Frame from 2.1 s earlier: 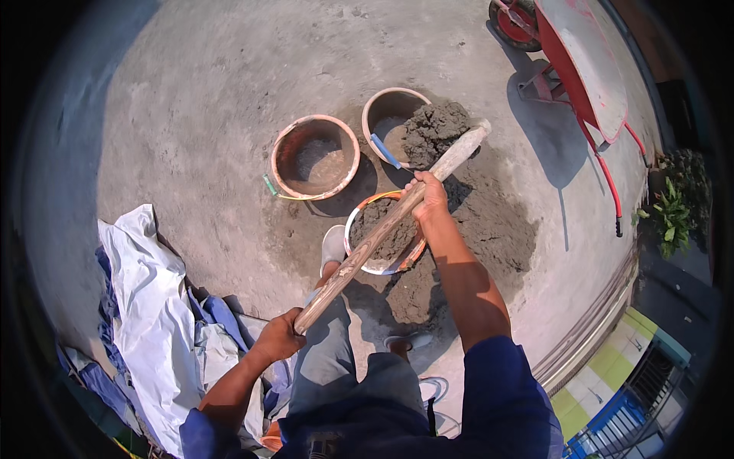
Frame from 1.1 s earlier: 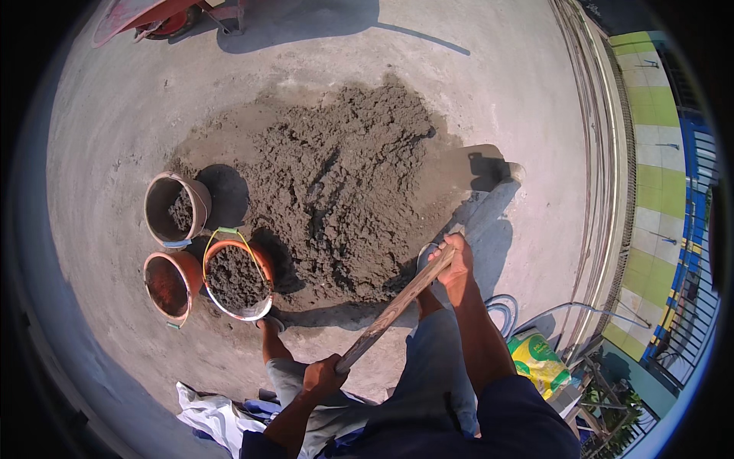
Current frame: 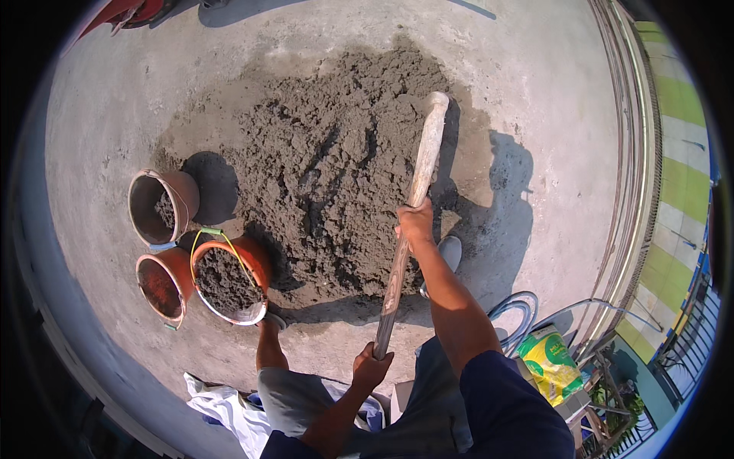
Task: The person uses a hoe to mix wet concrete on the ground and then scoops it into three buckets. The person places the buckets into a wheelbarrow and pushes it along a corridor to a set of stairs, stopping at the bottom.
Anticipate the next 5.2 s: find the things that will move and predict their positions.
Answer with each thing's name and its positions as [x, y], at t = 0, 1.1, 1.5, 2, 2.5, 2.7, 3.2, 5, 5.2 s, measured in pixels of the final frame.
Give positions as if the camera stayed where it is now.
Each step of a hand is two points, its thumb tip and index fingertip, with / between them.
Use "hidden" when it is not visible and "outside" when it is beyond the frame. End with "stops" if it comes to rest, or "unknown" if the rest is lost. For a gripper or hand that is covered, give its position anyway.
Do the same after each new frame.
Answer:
wooden-handled hoe: [417, 195] [416, 116] [390, 212] [440, 163] [450, 158] [413, 215] [438, 200] [488, 203] [469, 213]
left hand: [392, 354]/[379, 350] [421, 269]/[408, 264] [376, 383]/[365, 376] [402, 309]/[389, 297] [425, 320]/[411, 311] [371, 395]/[357, 386] [383, 363]/[373, 350] [445, 367]/[431, 350] [435, 367]/[424, 355]
right hand: [403, 208]/[413, 199] [401, 137]/[421, 126] [367, 243]/[381, 240] [419, 175]/[434, 167] [431, 154]/[449, 159] [390, 222]/[402, 222] [418, 208]/[430, 204] [470, 208]/[476, 207] [452, 215]/[458, 214]

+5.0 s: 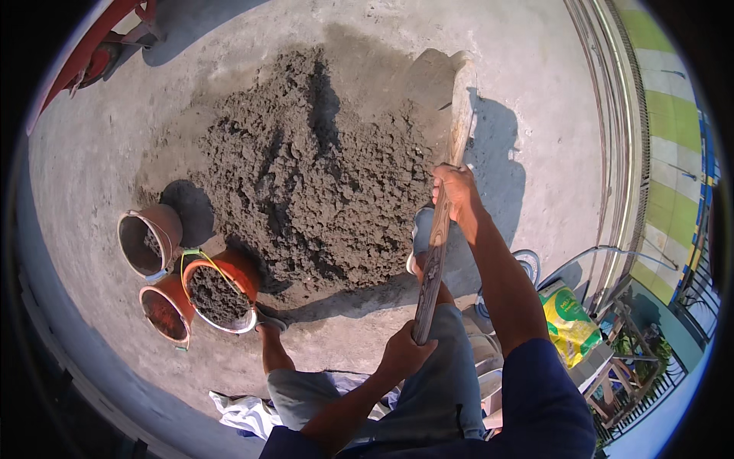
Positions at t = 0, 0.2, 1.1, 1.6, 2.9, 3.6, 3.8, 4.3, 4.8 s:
wooden-handled hoe: [452, 163] [434, 177] [407, 219] [382, 289] [152, 311] [255, 312] [369, 314] [491, 205] [444, 126]
left hand: [433, 342]/[419, 325] [424, 342]/[413, 330] [375, 388]/[358, 368] outside/[341, 413] [240, 409]/[229, 395] [255, 435]/[250, 430] [291, 428]/[284, 417] [419, 342]/[407, 327] [441, 246]/[431, 240]
right hand: [434, 171]/[442, 169] [418, 182]/[425, 180] [398, 205]/[406, 204] [387, 249]/[393, 249] [145, 290]/[150, 258] [236, 326]/[244, 326] [358, 299]/[362, 299] [474, 199]/[481, 197] [423, 136]/[452, 117]

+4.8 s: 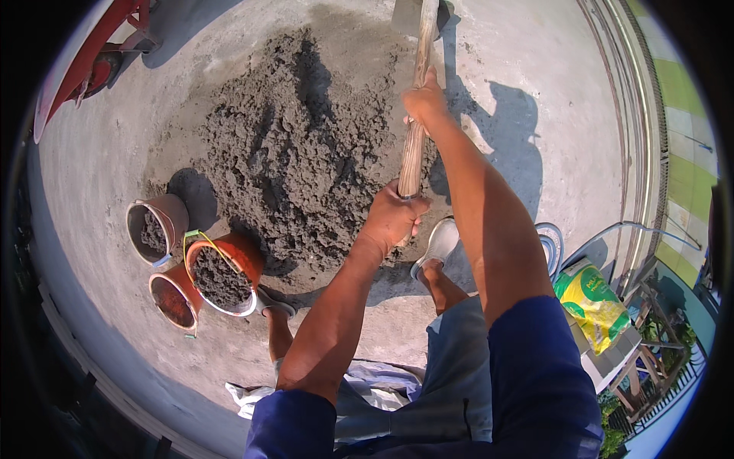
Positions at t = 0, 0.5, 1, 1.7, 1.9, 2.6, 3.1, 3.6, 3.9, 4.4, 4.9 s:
wooden-handled hoe: [420, 80] [383, 160] [423, 260] [466, 160] [445, 194] [362, 316] [252, 378] [136, 345] [153, 299] [212, 332] [413, 319]
left hand: [431, 205]/[420, 202] [391, 341]/[379, 333] [367, 388]/[361, 377] [456, 307]/[444, 297] [409, 365]/[397, 353] outside/[331, 430] outside outside/[204, 434] [235, 387]/[233, 383] [238, 428]/[235, 424] [323, 400]/[320, 383]
right hand: [404, 98]/[435, 77] [378, 168]/[407, 144] [399, 274]/[408, 270] [456, 157]/[480, 146] [433, 186]/[445, 184] [368, 284]/[370, 287] [289, 298]/[303, 295] [142, 305]/[146, 296] [147, 296]/[150, 293] [202, 334]/[208, 331] [428, 288]/[428, 292]

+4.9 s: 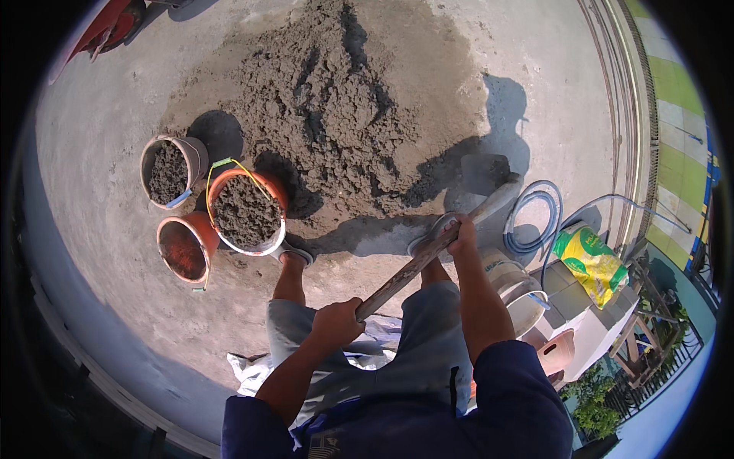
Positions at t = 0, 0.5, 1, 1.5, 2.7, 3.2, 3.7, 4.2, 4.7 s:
wooden-handled hoe: [450, 236] [388, 258] [320, 306] [286, 277] [311, 296] [251, 301] [267, 287] [431, 213] [375, 216]
left hand: [363, 326]/[359, 308] [336, 365]/[324, 337] outside/[259, 417] [225, 387]/[223, 385] [257, 429]/[241, 399] [228, 402]/[226, 400] [246, 404]/[241, 403] [363, 321]/[355, 303] [357, 332]/[345, 314]
right hand: [456, 214]/[456, 219] [390, 235]/[390, 242] [347, 257]/[350, 263] [272, 277]/[275, 277] [340, 247]/[345, 255] [239, 293]/[244, 294] [258, 287]/[262, 289] [445, 178]/[446, 184] [364, 215]/[367, 216]

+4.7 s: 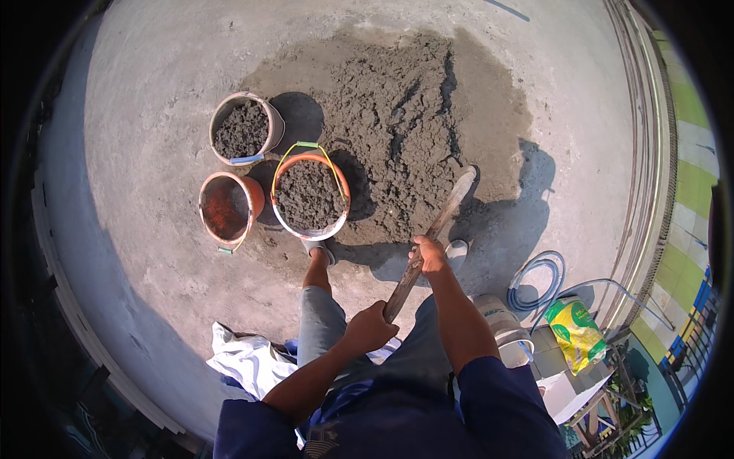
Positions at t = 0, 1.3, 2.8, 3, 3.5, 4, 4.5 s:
wooden-handled hoe: [429, 238] [221, 208] [440, 218] [456, 212] [441, 191] [432, 228] [264, 256]
left hand: [395, 326]/[385, 310] [198, 324]/[196, 316] [409, 352]/[401, 345] [411, 339]/[403, 333] [419, 324]/[398, 314] [370, 382]/[350, 358] [210, 400]/[208, 380]
right hand: [413, 235]/[414, 237] [215, 197]/[221, 197] [423, 224]/[427, 226] [441, 213]/[443, 216] [427, 195]/[428, 197] [433, 205]/[433, 211] [303, 209]/[308, 215]

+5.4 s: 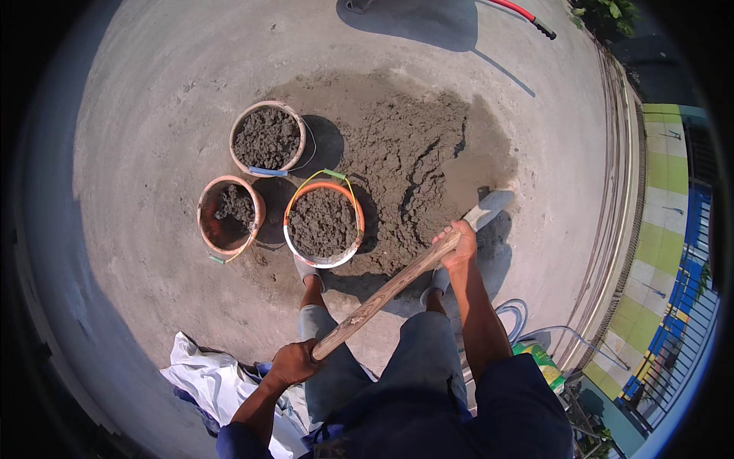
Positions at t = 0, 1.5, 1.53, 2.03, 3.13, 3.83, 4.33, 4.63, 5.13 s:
wooden-handled hoe: [445, 244] [466, 154] [466, 155] [444, 225] [460, 223] [465, 192] [482, 228] [468, 228] [454, 263]
left hand: [324, 363]/[319, 349] [475, 232]/[468, 230] [473, 239]/[465, 236] [410, 331]/[400, 326] [426, 325]/[416, 319] [453, 310]/[444, 308] [431, 326]/[420, 318] [450, 328]/[430, 322] [436, 374]/[410, 358]
right hand: [454, 221]/[454, 225] [457, 161]/[467, 154] [456, 163]/[467, 157] [429, 229]/[436, 230] [450, 226]/[455, 225] [454, 198]/[463, 195] [472, 224]/[476, 226] [454, 227]/[455, 229] [443, 248]/[441, 252]

